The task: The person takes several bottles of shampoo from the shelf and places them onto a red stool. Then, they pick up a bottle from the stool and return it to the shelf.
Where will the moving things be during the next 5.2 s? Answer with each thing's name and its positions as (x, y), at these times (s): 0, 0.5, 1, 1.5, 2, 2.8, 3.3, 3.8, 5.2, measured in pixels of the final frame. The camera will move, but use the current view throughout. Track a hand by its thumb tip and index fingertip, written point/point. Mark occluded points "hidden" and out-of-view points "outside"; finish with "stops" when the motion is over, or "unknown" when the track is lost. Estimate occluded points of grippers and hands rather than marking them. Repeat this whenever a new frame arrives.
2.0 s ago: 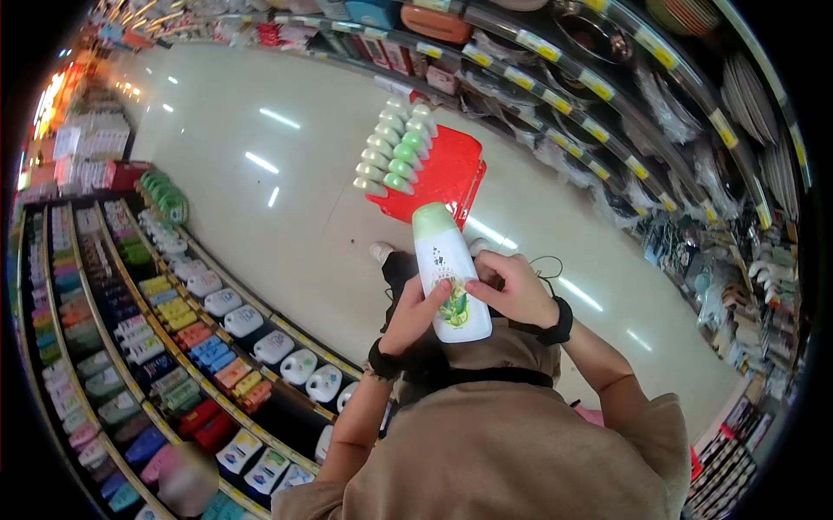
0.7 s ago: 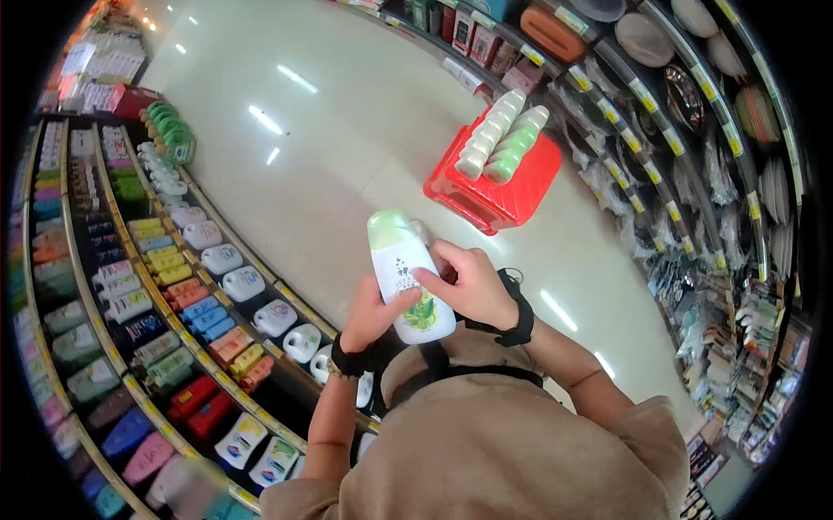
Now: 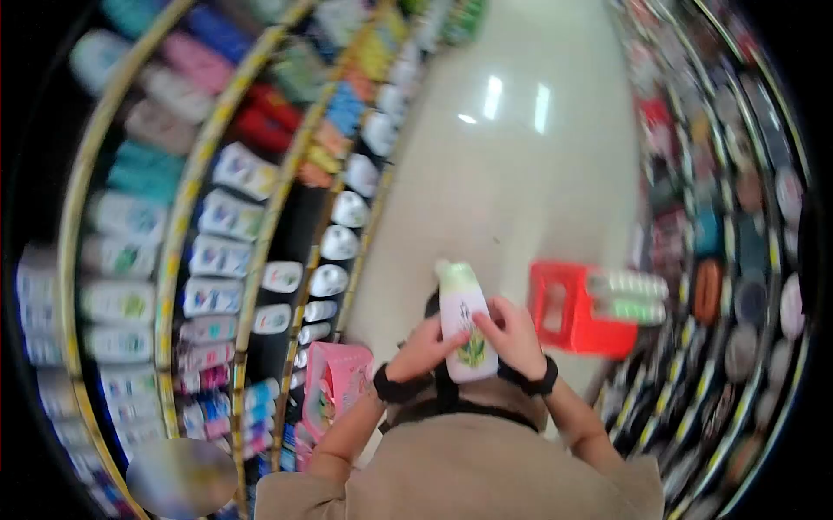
white shampoo bottle with green cap and leaf label: (466, 322) (398, 304) (328, 215) (171, 174) hidden (75, 88) stops
left hand: (467, 333)/(468, 319) (403, 314)/(399, 300) (324, 220)/(328, 208) (183, 190)/(176, 176) unknown
right hand: (475, 314)/(487, 314) (403, 294)/(413, 290) (330, 210)/(342, 201) (174, 175)/(178, 158) unknown

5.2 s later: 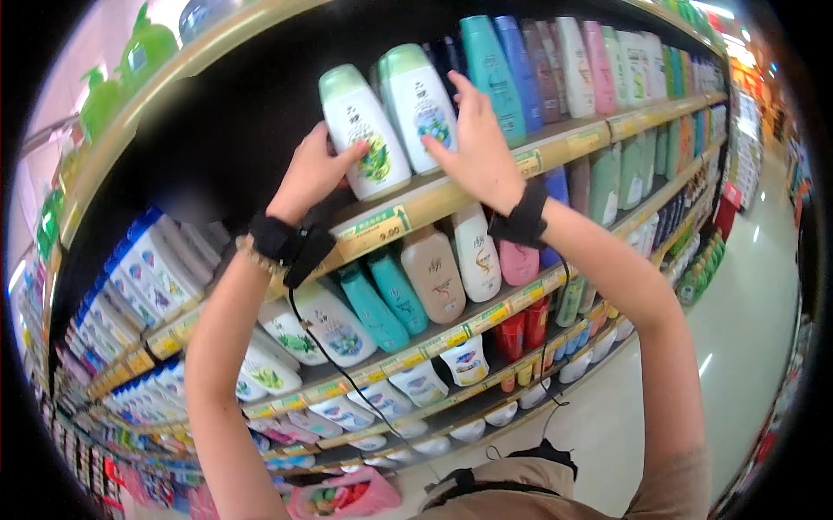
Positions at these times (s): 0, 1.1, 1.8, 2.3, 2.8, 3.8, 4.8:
left hand: (365, 145)/(349, 135) outside unknown

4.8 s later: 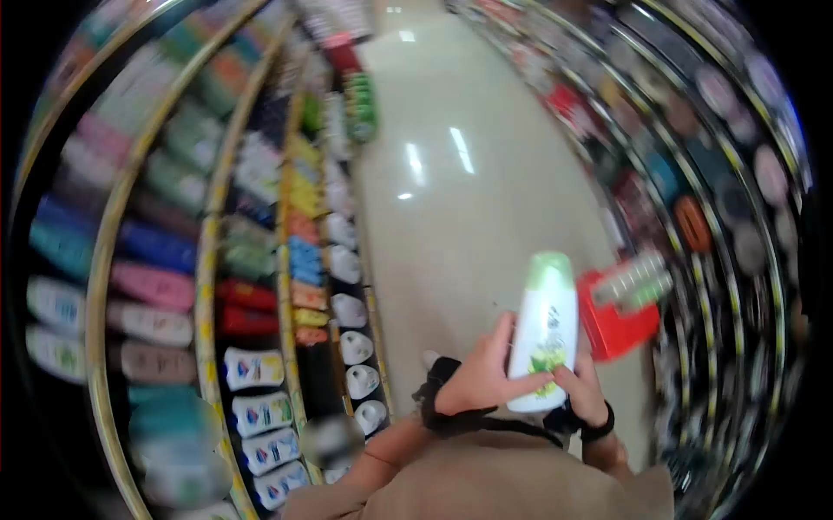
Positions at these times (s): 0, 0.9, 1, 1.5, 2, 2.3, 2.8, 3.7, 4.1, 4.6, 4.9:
white shampoo bottle with green cap and leaf label: (57, 354) (57, 354) (57, 354) (57, 354) (57, 354) hidden hidden hidden hidden (79, 378) (59, 375)
white shampoo bottle with green cap and leaf label: (544, 333) (247, 355) (241, 358) (122, 398) (46, 343) (53, 348) stops
left hand: (546, 377)/(534, 320) (227, 361)/(218, 355) (221, 363)/(208, 359) (121, 398)/(110, 399) (42, 351)/(41, 347) (55, 351)/(50, 349) (64, 356)/(49, 361) (75, 341)/(79, 341) (74, 351)/(78, 352) (74, 362)/(76, 365) (64, 369)/(66, 368)
right hand: (555, 367)/(536, 358) (243, 362)/(249, 365) (239, 364)/(241, 364) (167, 345)/(168, 344) (49, 342)/(37, 318) (56, 348)/(41, 330) (60, 345)/(45, 333) (65, 344)/(52, 323) (65, 343)/(55, 324) stops

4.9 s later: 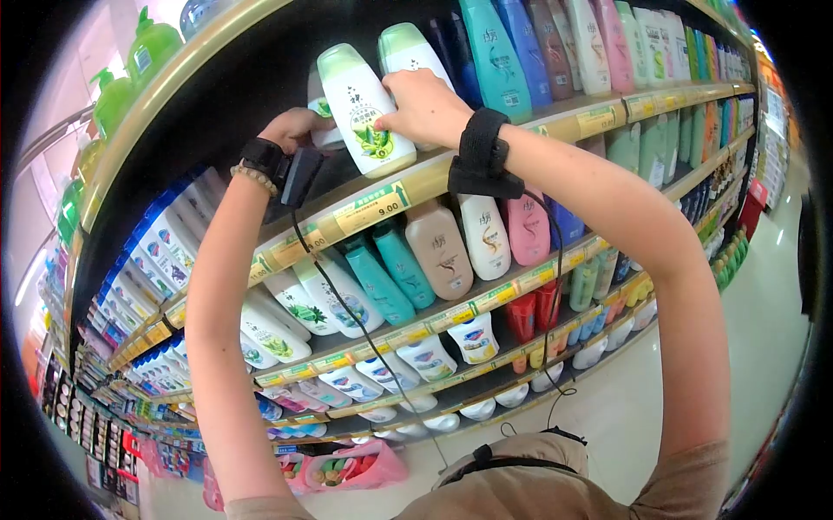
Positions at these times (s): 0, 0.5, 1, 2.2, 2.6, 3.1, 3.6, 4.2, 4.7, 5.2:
white shampoo bottle with green cap and leaf label: (364, 110) (364, 113) (356, 115) (367, 105) (361, 103) (351, 104) (361, 101) (363, 99) (363, 99) (360, 151)
left hand: (335, 121)/(339, 120) (352, 152)/(364, 113) (371, 146)/(366, 102) (374, 129)/(373, 110) (371, 124)/(368, 117) (368, 118)/(365, 116) (381, 109)/(371, 112) (387, 109)/(366, 102) (369, 112)/(349, 113) (389, 152)/(378, 122)
right hand: (377, 125)/(391, 100) (375, 127)/(393, 102) (377, 124)/(387, 98) (449, 102)/(459, 83) (471, 123)/(479, 100) (472, 122)/(479, 107) (473, 123)/(478, 113) (474, 124)/(476, 117) (477, 120)/(478, 110) (462, 162)/(462, 144)

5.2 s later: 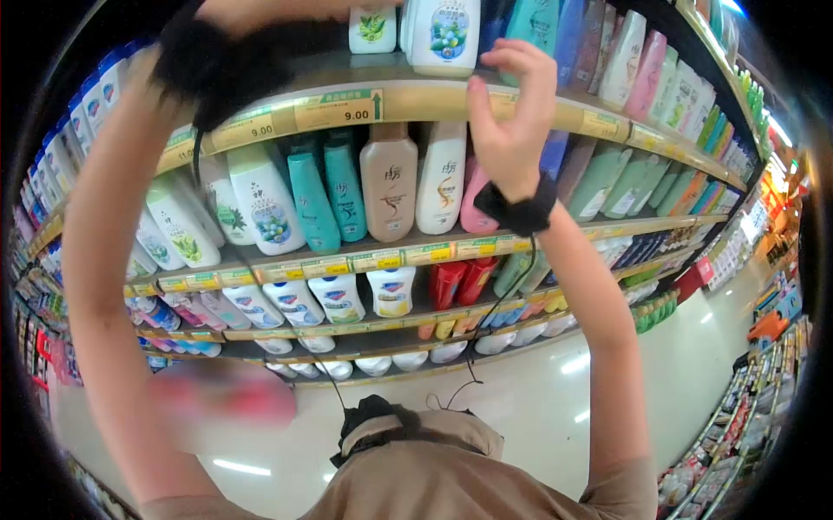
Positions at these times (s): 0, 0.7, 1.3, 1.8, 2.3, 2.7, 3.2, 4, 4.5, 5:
white shampoo bottle with green cap and leaf label: hidden hidden outside outside outside outside outside outside outside (294, 480)
left hand: (413, 31)/(406, 7) (357, 360)/(352, 359) outside outside outside outside outside outside outside outside/(260, 495)
right hand: (475, 89)/(486, 69) (466, 412)/(471, 427) outside outside outside outside outside outside outside (289, 498)/(286, 493)

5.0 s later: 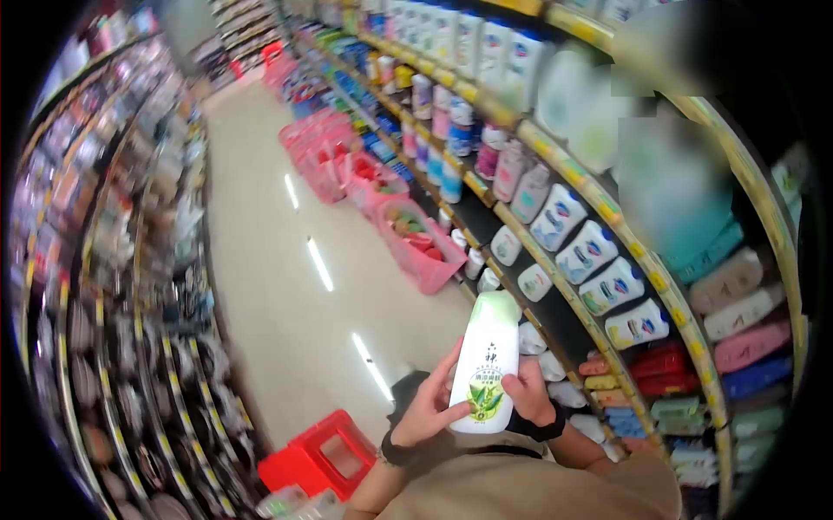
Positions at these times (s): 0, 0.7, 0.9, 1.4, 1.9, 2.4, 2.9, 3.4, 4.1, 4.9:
white shampoo bottle with green cap and leaf label: (485, 363) (627, 321) (706, 296) hidden hidden hidden hidden hidden hidden hidden
left hand: (475, 407)/(459, 345) (610, 331)/(632, 278) (682, 315)/(710, 252) unknown
right hand: (496, 378)/(484, 368) (639, 335)/(630, 329) (697, 330)/(703, 313) unknown

